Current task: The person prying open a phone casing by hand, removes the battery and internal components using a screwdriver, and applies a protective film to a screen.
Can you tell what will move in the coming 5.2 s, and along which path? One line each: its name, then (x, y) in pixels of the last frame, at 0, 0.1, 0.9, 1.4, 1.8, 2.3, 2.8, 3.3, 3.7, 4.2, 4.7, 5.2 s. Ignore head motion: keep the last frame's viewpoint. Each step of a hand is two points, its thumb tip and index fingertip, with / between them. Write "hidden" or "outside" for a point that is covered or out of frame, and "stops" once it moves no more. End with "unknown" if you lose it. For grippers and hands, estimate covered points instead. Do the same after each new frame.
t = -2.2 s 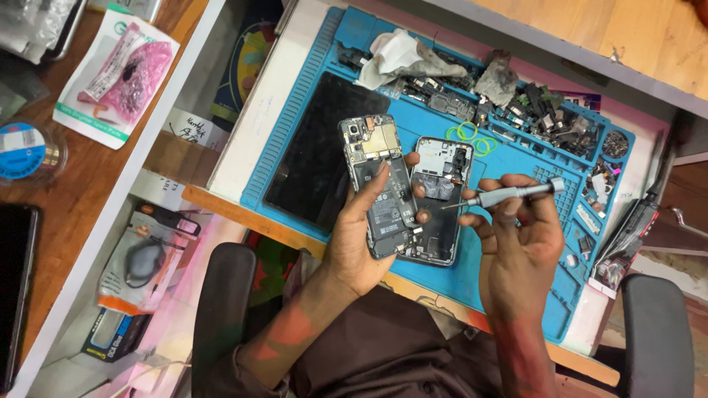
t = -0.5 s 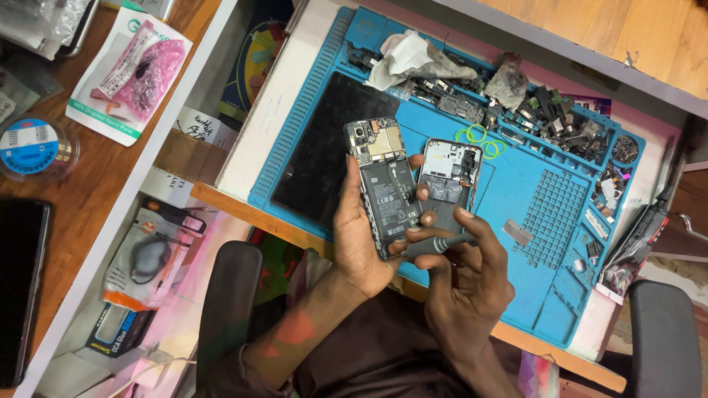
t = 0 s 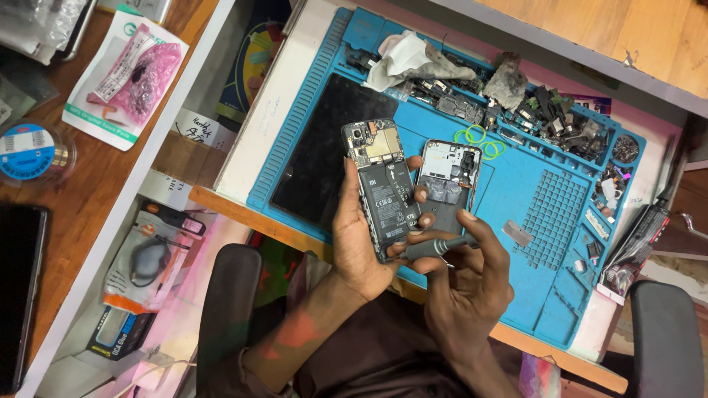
silver precision screwdriver: (435, 247) (436, 246) (422, 279) (419, 278) (428, 266) (522, 187) (502, 223) (474, 233) (473, 236) (486, 267) (555, 231) (572, 235)
black speaker module: (392, 251) (393, 251) (392, 246) (394, 247) (396, 247) (397, 249) (394, 247) (394, 245) (399, 247) (410, 257) (491, 210) (471, 222)
left hand: (340, 161)/(418, 163) (341, 162)/(418, 161) (332, 164)/(388, 146) (338, 159)/(411, 155) (338, 160)/(402, 141) (335, 162)/(396, 140) (331, 162)/(389, 138) (328, 162)/(408, 148) (329, 164)/(410, 151) (327, 165)/(390, 142) (333, 164)/(400, 135) (413, 247)/(412, 140)
right hand: (418, 253)/(466, 214) (421, 250)/(467, 212) (436, 275)/(438, 273) (437, 269)/(441, 267) (422, 275)/(452, 252) (524, 186)/(521, 172) (497, 220)/(493, 205) (466, 230)/(483, 198) (475, 234)/(469, 219) (441, 263)/(484, 246) (509, 219)/(542, 220) (543, 234)/(559, 234)

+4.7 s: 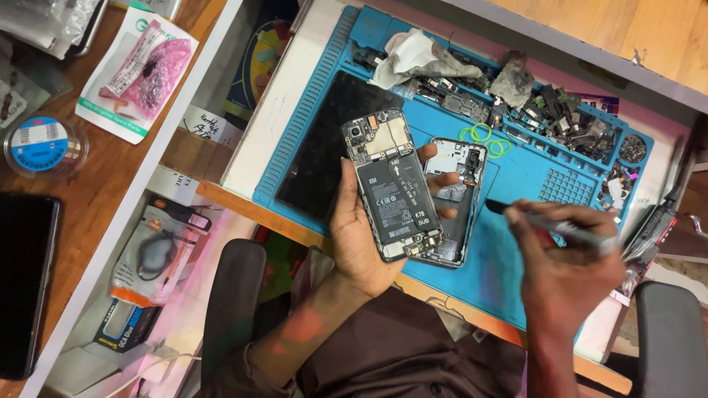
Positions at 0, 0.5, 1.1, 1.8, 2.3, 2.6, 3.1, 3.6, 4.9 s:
opened smartphone body: (391, 185) (397, 187) (401, 190) (415, 190) (411, 190) (411, 193) (418, 194) (426, 195) (411, 187)
silver precision screwdriver: (562, 229) (579, 233) (555, 215) stops
black speaker module: (498, 207) (479, 219) stops
black flex ribbon cable: (412, 193) (417, 198) (435, 192) (451, 206) (448, 208) (450, 203) (444, 208) (448, 214) (442, 201)
left hand: (339, 161)/(407, 132) (419, 243)/(419, 137) (437, 206)/(434, 153) (449, 211)/(424, 150) (442, 202)/(424, 153) (437, 199)/(428, 155) (431, 191)/(430, 152) (436, 194)/(446, 161) (448, 219)/(422, 153)
right hand: (515, 217)/(549, 219) (549, 232)/(565, 233) (440, 281)/(436, 250) (448, 269)/(428, 255) (443, 259)/(432, 241) (450, 242)/(443, 225) (464, 247)/(454, 234) (470, 231)/(471, 223) (454, 250)/(462, 207)

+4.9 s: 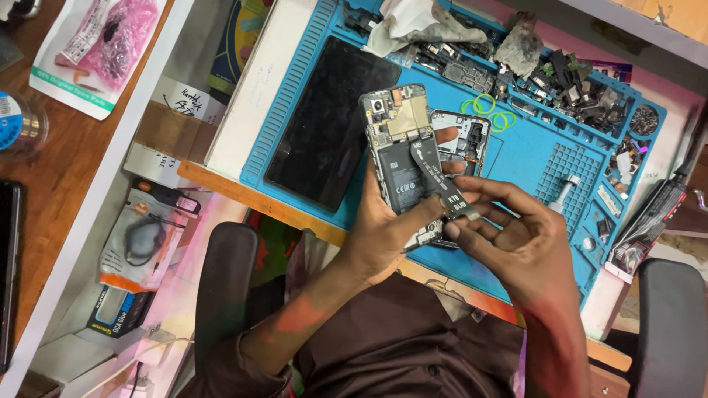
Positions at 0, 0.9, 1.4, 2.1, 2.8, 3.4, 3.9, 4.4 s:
opened smartphone body: (407, 166) (410, 165) (410, 169) (421, 172) (444, 192) (438, 190) (427, 180) (441, 187)
black flex ribbon cable: (440, 180) (443, 182) (445, 180) (441, 197) (455, 213) (446, 221) (500, 224) (452, 197)
left hand: (446, 201)/(419, 127) (448, 201)/(418, 126) (446, 196)/(424, 128) (433, 188)/(435, 122) (419, 171)/(456, 139) (410, 165)/(450, 139) (390, 148)/(448, 123) (456, 207)/(446, 148)
right hand: (453, 232)/(462, 187) (460, 227)/(467, 181) (482, 224)/(464, 212) (467, 266)/(465, 243) (463, 177)/(478, 163) (466, 178)/(480, 170) (538, 163)/(546, 164) (466, 149)/(491, 127)

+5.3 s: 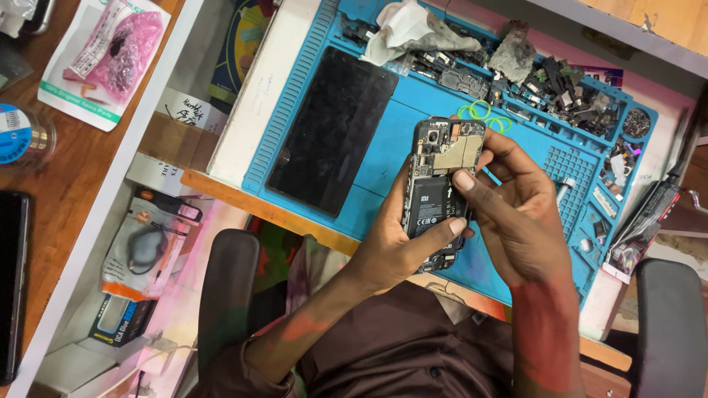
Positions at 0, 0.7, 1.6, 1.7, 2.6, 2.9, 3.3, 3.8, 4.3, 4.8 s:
left hand: (459, 220)/(452, 148) (460, 225)/(456, 151) (460, 222)/(460, 158) (461, 225)/(461, 159) (457, 225)/(456, 161) (456, 223)/(457, 162) (457, 228)/(458, 164) (456, 230)/(460, 168) (457, 230)/(457, 162) (458, 230)/(458, 162)
right hand: (462, 180)/(470, 133) (450, 200)/(472, 139) (464, 187)/(473, 138) (466, 185)/(474, 140) (455, 186)/(474, 138) (464, 183)/(473, 142) (467, 183)/(474, 143) (469, 182)/(474, 152) (464, 190)/(475, 146) (467, 188)/(472, 149)

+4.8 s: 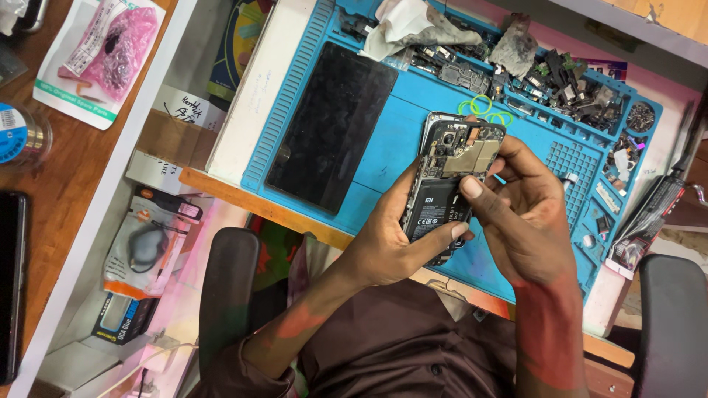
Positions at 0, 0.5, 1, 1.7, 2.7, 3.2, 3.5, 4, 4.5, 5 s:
left hand: (460, 228)/(460, 158) (460, 227)/(458, 156) (460, 224)/(457, 156) (451, 217)/(443, 146) (455, 217)/(453, 151) (454, 220)/(452, 151) (455, 222)/(452, 151) (455, 223)/(452, 151) (462, 225)/(462, 158) (457, 217)/(458, 158)
right hand: (469, 185)/(475, 144) (470, 180)/(475, 142) (467, 185)/(477, 144) (465, 173)/(471, 158) (464, 170)/(496, 153) (464, 176)/(482, 122) (469, 175)/(485, 123) (467, 177)/(485, 122) (465, 174)/(486, 128) (464, 182)/(481, 137)

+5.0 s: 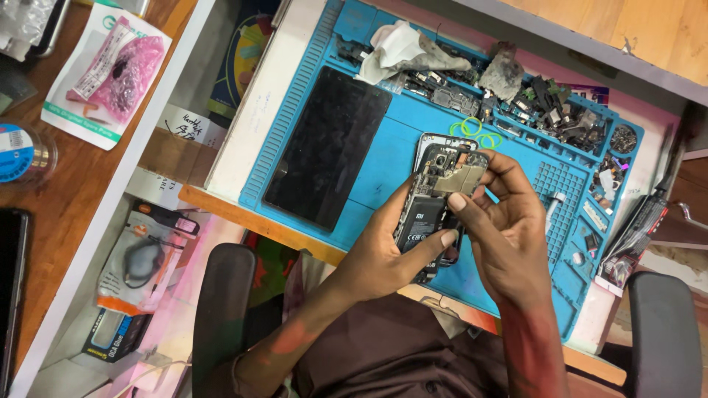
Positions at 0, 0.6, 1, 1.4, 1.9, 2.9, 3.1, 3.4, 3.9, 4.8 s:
opened smartphone body: (438, 210) (438, 214) (426, 208) (393, 209) (402, 209) (458, 227) (452, 226) (449, 225) (445, 230) (390, 181)
small thin metal pry blade: hidden hidden hidden (509, 226) (513, 228) (535, 187) (521, 179) (513, 187) (517, 191) (540, 206)
clear screen protector film: hidden hidden hidden hidden (402, 209) (458, 227) (452, 226) (449, 225) stops
left hand: (449, 234)/(449, 177) (451, 239)/(451, 180) (407, 196)/(448, 165) (368, 188)/(406, 150) (386, 177)/(412, 156) (419, 181)/(482, 147) (406, 176)/(481, 157) (394, 181)/(489, 175) (414, 202)/(427, 183) (328, 114)/(414, 124)
right hand: (455, 200)/(471, 158) (452, 203)/(465, 164) (458, 209)/(472, 158) (520, 233)/(532, 215) (509, 235)/(530, 218) (552, 189)/(558, 173) (532, 185)/(543, 166) (520, 188)/(537, 173) (525, 189)/(539, 186) (550, 209)/(555, 193)

